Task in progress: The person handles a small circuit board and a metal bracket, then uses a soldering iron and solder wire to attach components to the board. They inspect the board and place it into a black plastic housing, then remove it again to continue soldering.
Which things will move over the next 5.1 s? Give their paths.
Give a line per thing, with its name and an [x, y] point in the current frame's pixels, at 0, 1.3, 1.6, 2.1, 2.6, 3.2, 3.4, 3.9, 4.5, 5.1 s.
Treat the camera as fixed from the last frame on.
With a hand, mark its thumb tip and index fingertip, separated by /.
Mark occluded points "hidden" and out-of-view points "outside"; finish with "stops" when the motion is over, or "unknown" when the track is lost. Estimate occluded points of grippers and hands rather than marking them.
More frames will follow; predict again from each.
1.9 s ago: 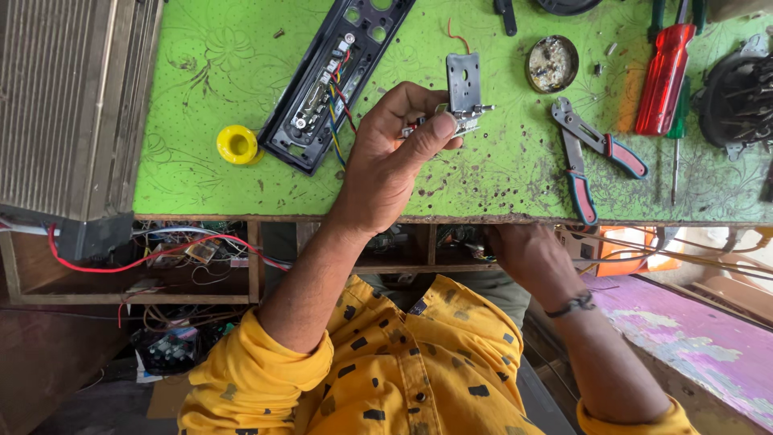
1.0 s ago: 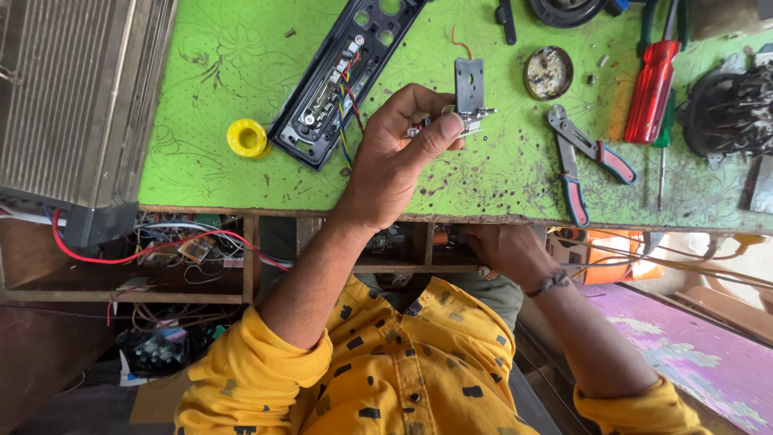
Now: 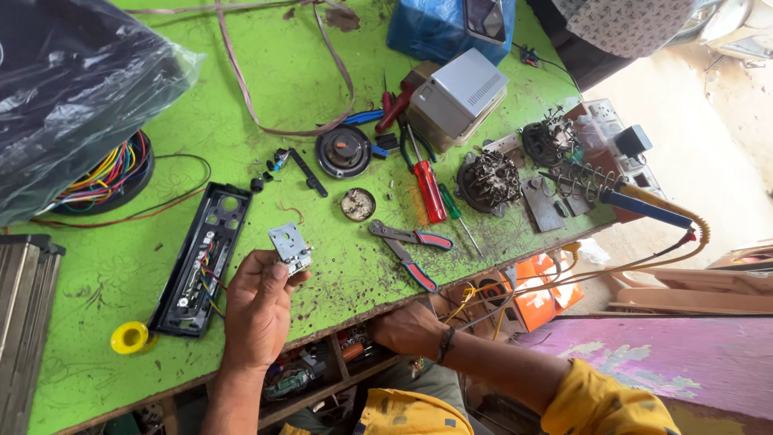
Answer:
small green circuit board with metal bracket: [291, 251] [306, 246] [302, 247] [305, 245] [308, 245] [304, 248] [304, 254] [310, 250] [317, 259] [326, 262]
left hand: [280, 268]/[285, 260] [299, 261]/[305, 255] [294, 259]/[299, 256] [296, 262]/[301, 256] [300, 261]/[307, 255] [312, 266]/[305, 250] [321, 273]/[306, 233] [321, 274]/[314, 242] [334, 282]/[324, 245] [337, 286]/[335, 252]
right hand: [381, 329]/[375, 321] [379, 319]/[361, 306] [365, 324]/[351, 309] [379, 321]/[363, 317] [374, 328]/[369, 327] [365, 257]/[361, 249] [356, 236]/[357, 227] [339, 253]/[332, 238] [343, 251]/[334, 240] [352, 262]/[348, 248]

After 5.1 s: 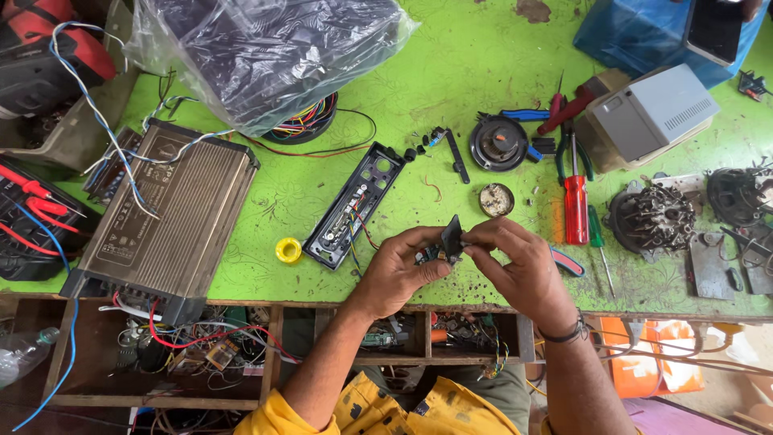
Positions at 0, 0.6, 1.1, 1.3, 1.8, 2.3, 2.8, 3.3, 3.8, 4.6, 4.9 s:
small green circuit board with metal bracket: [444, 244] [443, 244] [443, 249] [443, 255] [445, 258] [449, 264] [447, 258] [449, 260] [441, 257] [432, 238] [427, 231]
left hand: [448, 270]/[454, 238] [444, 270]/[450, 231] [457, 281]/[459, 232] [457, 285]/[458, 232] [456, 284]/[460, 237] [456, 288]/[463, 247] [463, 280]/[462, 232] [463, 283]/[463, 237] [458, 281]/[449, 232] [424, 263]/[429, 230] [418, 251]/[425, 223]
right hand: [469, 253]/[471, 239] [466, 251]/[465, 238] [469, 251]/[471, 237] [467, 256]/[469, 249] [468, 253]/[470, 245] [471, 256]/[480, 265] [492, 262]/[473, 235] [500, 255]/[478, 240] [479, 266]/[469, 242] [442, 267]/[449, 229] [440, 255]/[456, 217]

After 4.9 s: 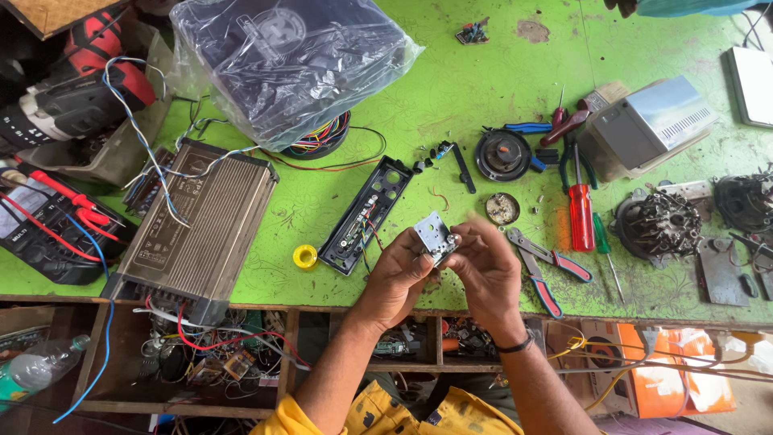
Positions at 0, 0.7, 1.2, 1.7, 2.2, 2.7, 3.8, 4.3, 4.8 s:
small green circuit board with metal bracket: [436, 240] [438, 238] [453, 258] [462, 287] [440, 244] [446, 258] [472, 267] [475, 269] [456, 273]
left hand: [427, 259]/[435, 233] [437, 258]/[436, 234] [462, 280]/[467, 245] [478, 315]/[482, 261] [445, 264]/[446, 225] [460, 284]/[457, 238] [488, 294]/[479, 244] [490, 298]/[484, 244] [476, 294]/[468, 242]
right hand: [449, 264]/[464, 226] [451, 256]/[458, 242] [475, 262]/[474, 251] [490, 280]/[491, 275] [513, 251]/[515, 239] [502, 230]/[514, 232] [503, 282]/[500, 268] [504, 265]/[497, 277] [494, 277]/[482, 292]

